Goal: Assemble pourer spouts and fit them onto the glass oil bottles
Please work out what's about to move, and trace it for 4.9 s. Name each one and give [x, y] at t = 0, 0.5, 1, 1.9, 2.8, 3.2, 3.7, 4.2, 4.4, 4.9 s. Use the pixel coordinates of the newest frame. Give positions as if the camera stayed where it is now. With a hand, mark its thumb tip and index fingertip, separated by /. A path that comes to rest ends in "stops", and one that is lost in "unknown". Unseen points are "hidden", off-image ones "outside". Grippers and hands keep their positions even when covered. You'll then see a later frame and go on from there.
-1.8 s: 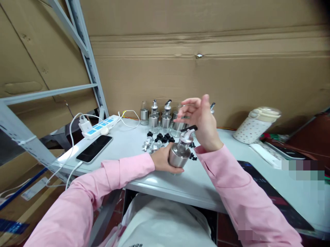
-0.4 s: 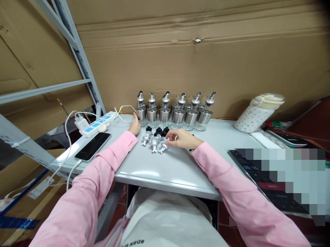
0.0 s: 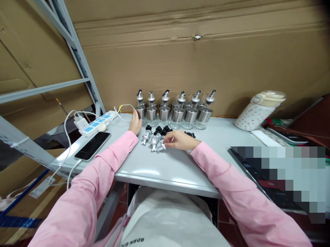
silver pourer spout: [161, 146] [170, 132] [170, 132] [168, 138] [168, 140] [168, 141] stops
small black spout cap: hidden hidden hidden hidden hidden [191, 143] [188, 140] [177, 138] [173, 136] [173, 136]
left hand: [142, 119]/[137, 109] [165, 132]/[163, 130] [164, 130]/[165, 131] [167, 133]/[167, 135] [165, 135]/[167, 137] [165, 138]/[167, 139] [166, 139]/[167, 139] [168, 139]/[169, 138] stops
right hand: [166, 145]/[164, 146] [173, 135]/[174, 132] [173, 137]/[177, 133] [169, 139]/[169, 139] [187, 132]/[188, 133] [193, 144]/[192, 144] [188, 139]/[188, 141] [176, 138]/[179, 137] [174, 137]/[175, 138] [172, 137]/[175, 139]

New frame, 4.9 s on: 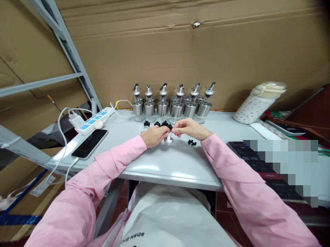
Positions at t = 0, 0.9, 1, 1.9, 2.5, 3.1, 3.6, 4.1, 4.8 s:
silver pourer spout: [169, 138] [168, 135] [168, 135] [168, 132] [169, 133] [169, 133] [169, 132] [174, 122] [173, 120]
left hand: [168, 134]/[168, 134] [166, 132]/[167, 131] [166, 132]/[167, 131] [171, 139]/[168, 131] [169, 136]/[165, 137] [168, 135]/[166, 138] [167, 132]/[164, 136] [152, 121]/[153, 121] [155, 130]/[156, 127]
right hand: [171, 132]/[174, 134] [173, 130]/[169, 130] [173, 131]/[169, 130] [176, 129]/[171, 128] [175, 128]/[166, 128] [176, 127]/[169, 128] [176, 127]/[170, 128] [179, 117]/[176, 118] [179, 115]/[177, 117]

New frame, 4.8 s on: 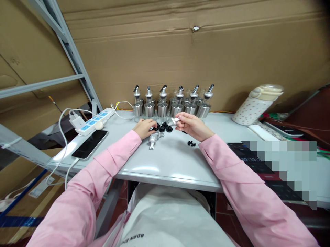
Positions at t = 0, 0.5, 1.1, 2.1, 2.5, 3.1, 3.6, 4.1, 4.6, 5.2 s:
silver pourer spout: [173, 121] [173, 121] [173, 123] [173, 124] [174, 124] [173, 128] [173, 128] [172, 128] [172, 129] [167, 127]
black ribbed stopper: [154, 128] [156, 126] [168, 126] [169, 127] [169, 128] [169, 132] [170, 133] [170, 133] [170, 133] [167, 129]
left hand: [155, 131]/[156, 128] [156, 127]/[156, 125] [167, 130]/[164, 127] [166, 132]/[167, 129] [166, 133]/[167, 127] [168, 137]/[174, 124] [168, 137]/[174, 127] [168, 135]/[172, 128] [168, 136]/[172, 129] [167, 131]/[170, 124]
right hand: [178, 117]/[177, 118] [178, 115]/[179, 117] [176, 117]/[177, 119] [177, 118]/[177, 120] [176, 120]/[176, 121] [175, 124]/[174, 125] [175, 124]/[173, 126] [174, 125]/[173, 126] [174, 125]/[173, 127] [168, 130]/[168, 126]

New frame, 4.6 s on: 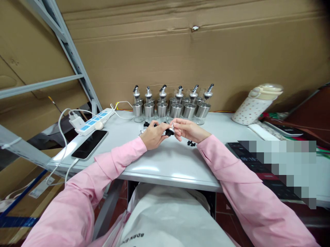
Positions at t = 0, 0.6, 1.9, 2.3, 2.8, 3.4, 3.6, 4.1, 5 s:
silver pourer spout: [171, 128] [167, 126] [166, 125] [165, 126] [165, 127] [165, 126] [165, 124] [165, 123] [166, 128]
black ribbed stopper: [169, 132] [166, 129] [166, 128] [165, 130] [165, 131] [165, 130] [165, 129] [163, 127] [161, 134]
left hand: [168, 136]/[172, 128] [167, 131]/[169, 124] [165, 132]/[166, 121] [164, 135]/[167, 124] [163, 135]/[164, 129] [163, 135]/[160, 132] [163, 133]/[159, 131] [166, 131]/[166, 123] [165, 135]/[169, 130]
right hand: [173, 125]/[173, 127] [167, 129]/[168, 126] [167, 134]/[166, 126] [167, 136]/[167, 128] [169, 137]/[167, 130] [168, 136]/[167, 130] [168, 135]/[167, 128] [167, 131]/[169, 124] [184, 120]/[181, 121]

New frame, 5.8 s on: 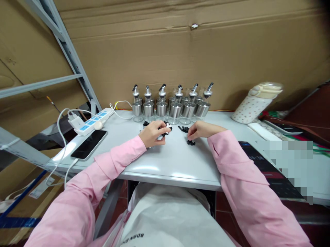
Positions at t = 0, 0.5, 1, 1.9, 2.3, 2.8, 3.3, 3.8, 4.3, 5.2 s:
thin black lever: [180, 128] [180, 128] [180, 128] [182, 127] [174, 135] [175, 131] [175, 130] [176, 129] stops
right hand: [190, 139]/[189, 140] [186, 139]/[185, 140] [185, 131]/[184, 132] [183, 126]/[181, 128] [178, 133]/[177, 133] [177, 134]/[177, 131] [177, 133]/[176, 131] [175, 130]/[176, 127] [176, 127]/[174, 122] [176, 125]/[173, 122]

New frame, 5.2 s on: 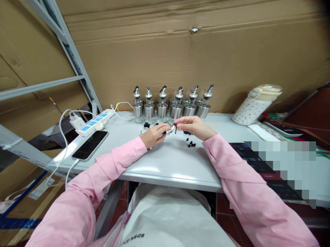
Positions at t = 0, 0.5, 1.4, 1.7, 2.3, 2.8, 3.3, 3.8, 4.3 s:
left hand: [164, 135]/[172, 130] [164, 135]/[172, 130] [167, 135]/[171, 129] [167, 136]/[172, 130] [169, 136]/[173, 130] [169, 137]/[173, 130] [169, 138]/[172, 130] [170, 141]/[173, 132] [171, 142]/[174, 133]
right hand: [176, 126]/[173, 123] [177, 127]/[173, 124] [177, 132]/[173, 124] [177, 131]/[172, 123] [178, 132]/[172, 122] [178, 131]/[173, 122] [177, 132]/[172, 123] stops

